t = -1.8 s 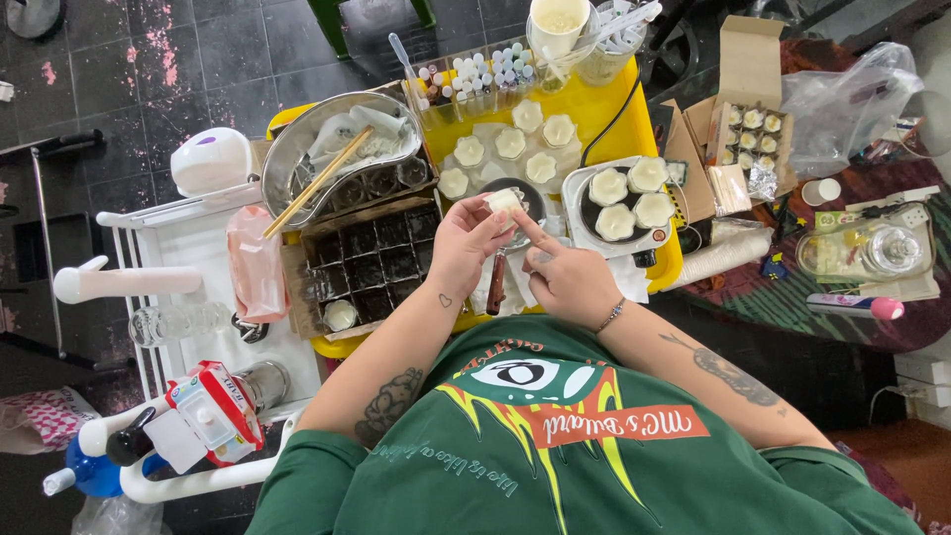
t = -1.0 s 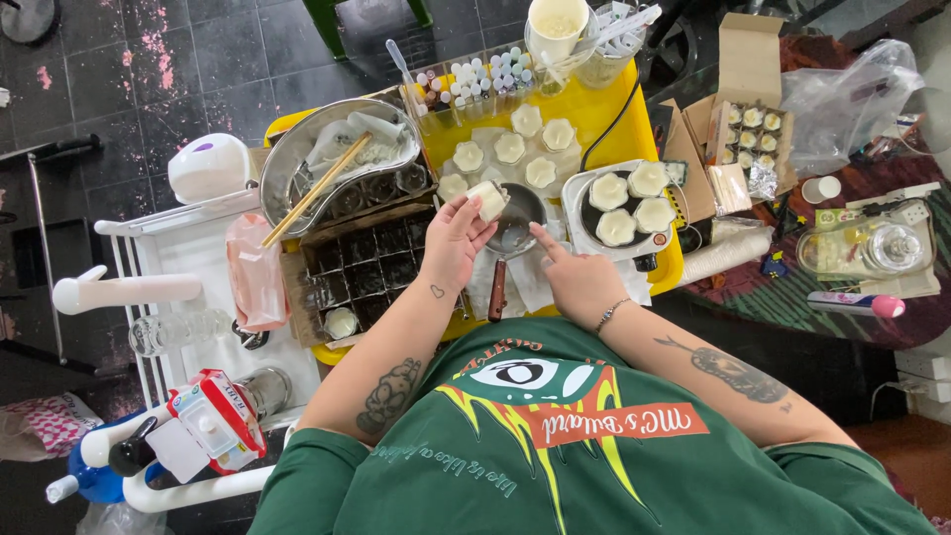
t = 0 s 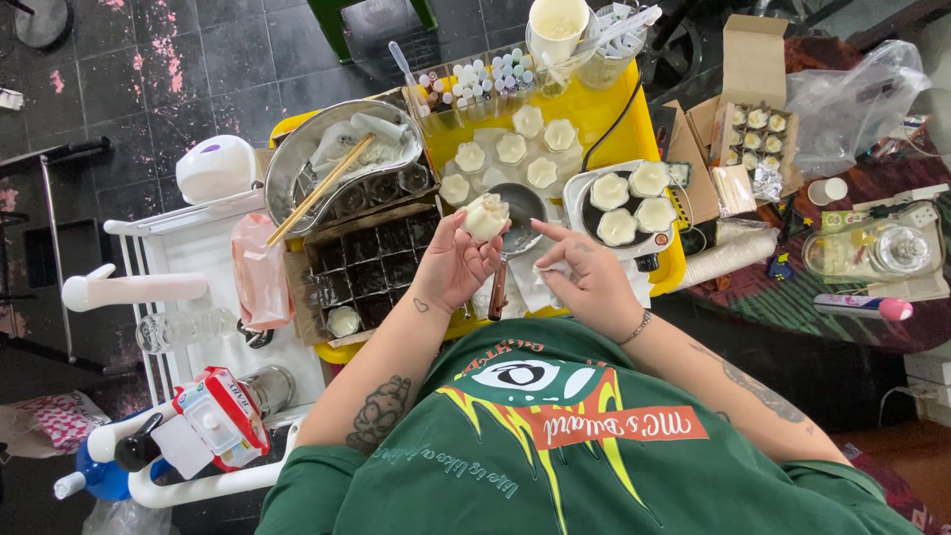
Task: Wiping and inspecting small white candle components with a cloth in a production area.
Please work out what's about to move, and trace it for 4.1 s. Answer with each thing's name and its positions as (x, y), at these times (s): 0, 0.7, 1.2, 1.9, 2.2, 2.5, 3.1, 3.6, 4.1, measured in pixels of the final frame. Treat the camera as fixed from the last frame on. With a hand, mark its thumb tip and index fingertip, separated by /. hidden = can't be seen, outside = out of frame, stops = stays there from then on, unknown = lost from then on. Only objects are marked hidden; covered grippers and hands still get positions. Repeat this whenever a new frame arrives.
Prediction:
small white flower-shaped candle in glass holder: (486, 217) (512, 230) (516, 231) (514, 230) (524, 232) (523, 232) (524, 227) (527, 225) (487, 203)
crumpled white wiping tissue: hidden (546, 274) (550, 267) (548, 287) (551, 278) (551, 288) (559, 307) (583, 291) (546, 255)
left hand: (459, 210)/(493, 210) (512, 255)/(497, 221) (521, 258)/(501, 229) (522, 253)/(498, 227) (530, 254)/(509, 227) (533, 257)/(512, 229) (533, 252)/(511, 221) (534, 250)/(512, 216) (492, 213)/(475, 196)
right hand: (547, 275)/(545, 271) (546, 287)/(554, 271) (547, 278)/(557, 262) (538, 290)/(552, 278) (547, 282)/(561, 271) (545, 284)/(559, 274) (554, 287)/(569, 282) (585, 282)/(600, 268) (547, 279)/(539, 255)

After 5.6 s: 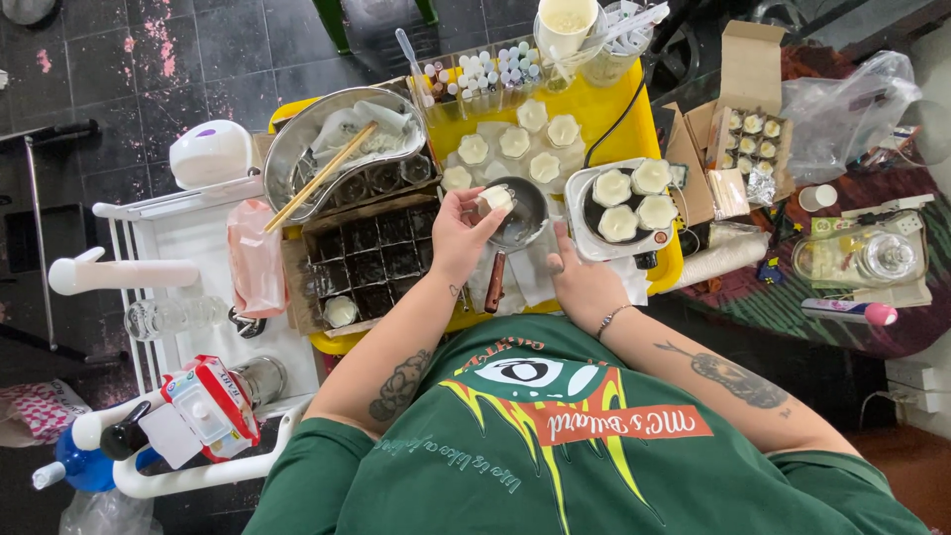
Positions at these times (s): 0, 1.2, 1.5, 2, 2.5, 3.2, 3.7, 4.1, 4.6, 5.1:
small white flower-shaped candle in glass holder: (496, 201) (521, 246) (524, 257) (541, 241) (529, 238) (535, 245) (539, 248) (538, 243) (543, 245) (598, 234)
crumpled white wiping tissue: hidden (556, 236) (540, 242) (571, 217) (542, 230) (556, 233) (568, 238) (567, 239) (576, 240) (629, 218)
left hand: (500, 212)/(484, 192) (511, 216)/(536, 241) (515, 225)/(530, 245) (528, 224)/(539, 223) (522, 225)/(526, 215) (535, 268)/(525, 227) (538, 273)/(534, 235) (538, 269)/(532, 242) (535, 275)/(527, 194) (485, 244)/(491, 209)
right hand: (554, 260)/(563, 223) (551, 242)/(542, 213) (553, 262)/(533, 239) (582, 204)/(558, 190) (553, 258)/(534, 234) (569, 237)/(552, 215) (560, 256)/(551, 220) (559, 253)/(550, 221) (563, 252)/(559, 218) (632, 231)/(612, 211)

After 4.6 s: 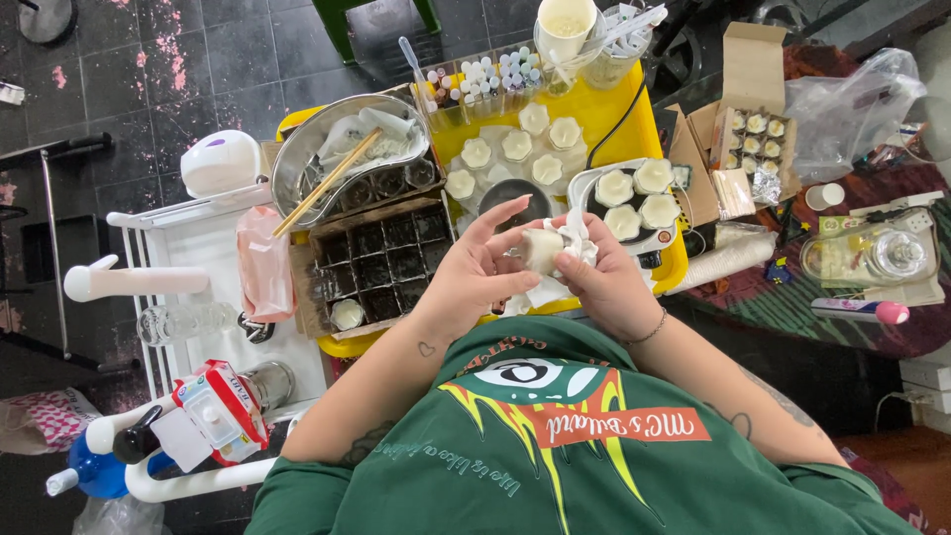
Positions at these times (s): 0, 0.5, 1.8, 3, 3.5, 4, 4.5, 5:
small white flower-shaped candle in glass holder: (541, 250) (595, 238) (521, 161) (540, 219) (541, 242) (546, 221) (553, 199) (531, 217)
crumpled white wiping tissue: (574, 244) (627, 222) (549, 147) (576, 203) (579, 232) (582, 210) (590, 190) (565, 206)
left hand: (533, 279)/(524, 199) (485, 250)/(491, 215) (490, 271)/(489, 233) (449, 200)/(486, 194) (475, 231)/(507, 177) (489, 233)/(477, 169) (514, 229)/(481, 167) (542, 256)/(492, 162)
right hand: (561, 256)/(557, 223) (629, 234)/(610, 215) (536, 151)/(531, 147) (569, 214)/(556, 200) (565, 244)/(558, 222) (582, 220)/(560, 204) (588, 198)/(563, 182) (558, 215)/(545, 201)

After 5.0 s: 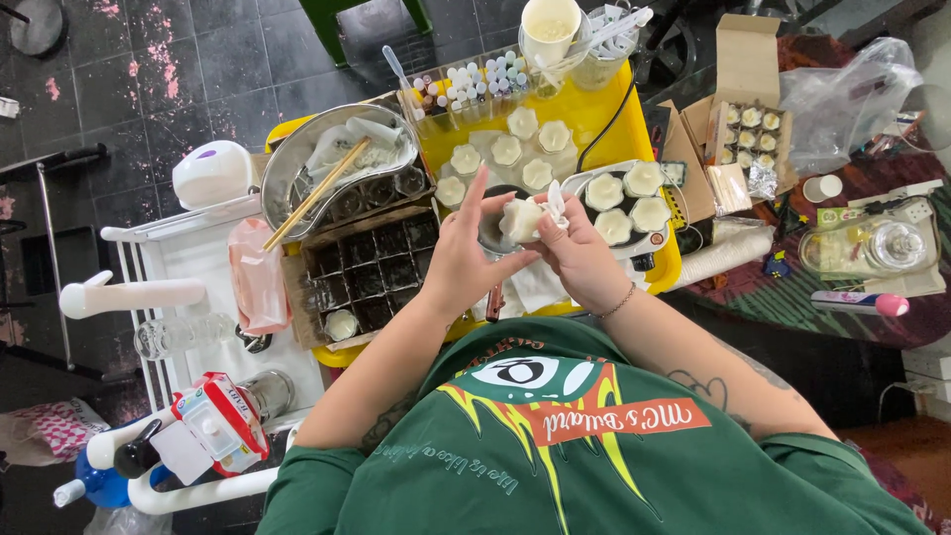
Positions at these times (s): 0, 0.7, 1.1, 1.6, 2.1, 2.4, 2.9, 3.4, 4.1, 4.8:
small white flower-shaped candle in glass holder: (522, 220) (486, 218) (485, 206) (484, 205) (506, 236) (500, 249) (512, 244) (486, 255) (495, 250) (504, 259)
crumpled white wiping tissue: (554, 208) (551, 252) (542, 257) (541, 263) (529, 228) (513, 245) (533, 231) (563, 242) (527, 242) (535, 253)
left hand: (532, 259)/(479, 166) (501, 232)/(483, 209) (488, 207)/(482, 200) (486, 209)/(479, 198) (510, 255)/(512, 221) (514, 265)/(515, 228) (525, 272)/(511, 217) (473, 258)/(498, 246) (480, 250)/(518, 246) (496, 263)/(527, 259)
right hand: (548, 217)/(535, 203) (547, 264)/(540, 237) (534, 270)/(521, 247) (543, 275)/(540, 251) (532, 246)/(524, 206) (525, 260)/(509, 235) (546, 221)/(515, 215) (576, 240)/(570, 217) (539, 284)/(528, 218) (544, 270)/(527, 246)

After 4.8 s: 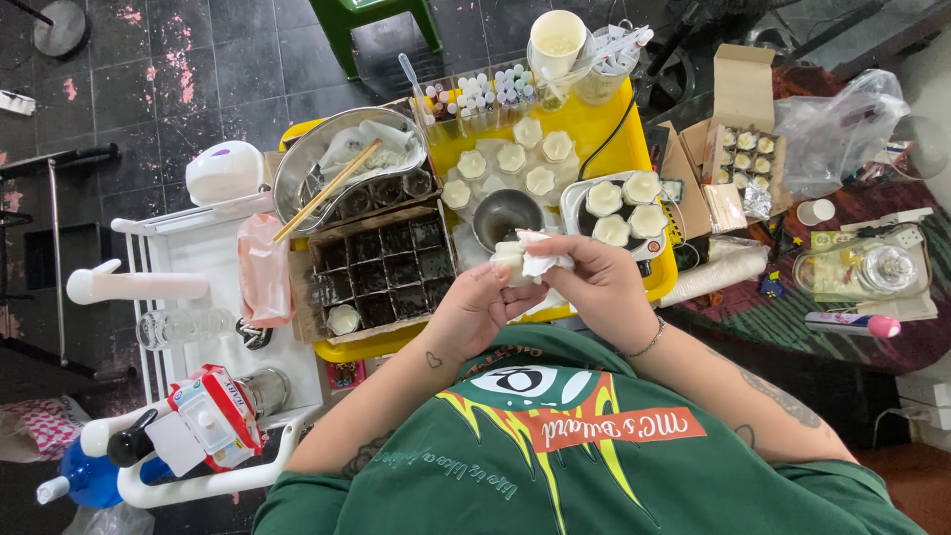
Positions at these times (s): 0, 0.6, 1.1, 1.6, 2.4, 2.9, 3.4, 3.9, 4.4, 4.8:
small white flower-shaped candle in glass holder: (510, 263) (508, 259) (490, 232) (483, 230) (481, 224) (507, 232) (502, 230) (515, 234) (536, 265) (520, 266)
crumpled white wiping tissue: (541, 257) (569, 259) (523, 249) (506, 268) (527, 245) (510, 266) (551, 268) (538, 277) (567, 252) (548, 265)
left hand: (502, 266)/(531, 263) (485, 262)/(531, 255) (502, 249)/(489, 212) (499, 248)/(473, 206) (463, 226)/(491, 212) (487, 240)/(517, 235) (478, 227)/(524, 224) (491, 236)/(541, 234) (545, 290)/(532, 247) (539, 290)/(521, 245)
right hand: (549, 274)/(533, 250) (578, 248)/(568, 228) (516, 255)/(526, 247) (510, 261)/(502, 256) (532, 260)/(521, 251) (532, 283)/(505, 277) (556, 303)/(542, 299) (548, 308)/(535, 302) (572, 267)/(588, 239) (555, 284)/(571, 268)

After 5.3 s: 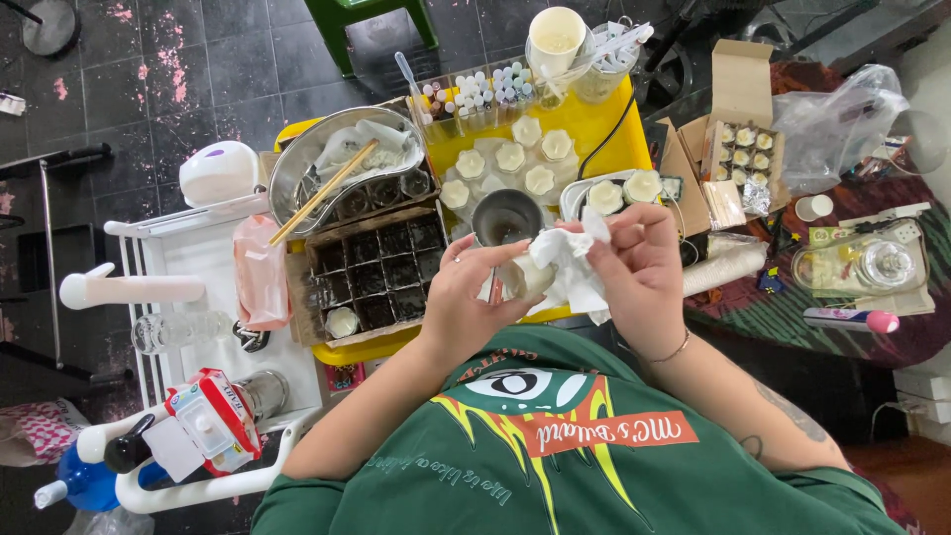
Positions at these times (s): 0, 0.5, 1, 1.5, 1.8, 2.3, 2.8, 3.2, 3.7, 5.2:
small white flower-shaped candle in glass holder: (525, 276) (515, 274) (518, 274) (523, 281) (518, 273) (499, 265) (504, 267) (502, 260) (511, 267) (505, 256)
crumpled white wiping tissue: (572, 262) (542, 272) (576, 249) (555, 262) (592, 263) (592, 262) (573, 290) (545, 262) (547, 299) (581, 289)
left hand: (535, 298)/(523, 245) (531, 292)/(519, 236) (519, 294)/(514, 251) (531, 303)/(512, 248) (532, 301)/(513, 240) (478, 276)/(511, 231) (467, 255)/(519, 239) (481, 258)/(507, 233) (473, 253)/(518, 238) (467, 240)/(510, 237)
right hand: (595, 246)/(613, 223) (558, 285)/(568, 259) (604, 229)/(620, 207) (564, 257)/(571, 229) (620, 244)/(615, 205) (610, 258)/(617, 196) (578, 301)/(582, 282) (538, 266)/(542, 246) (558, 292)/(547, 288) (579, 287)/(587, 273)

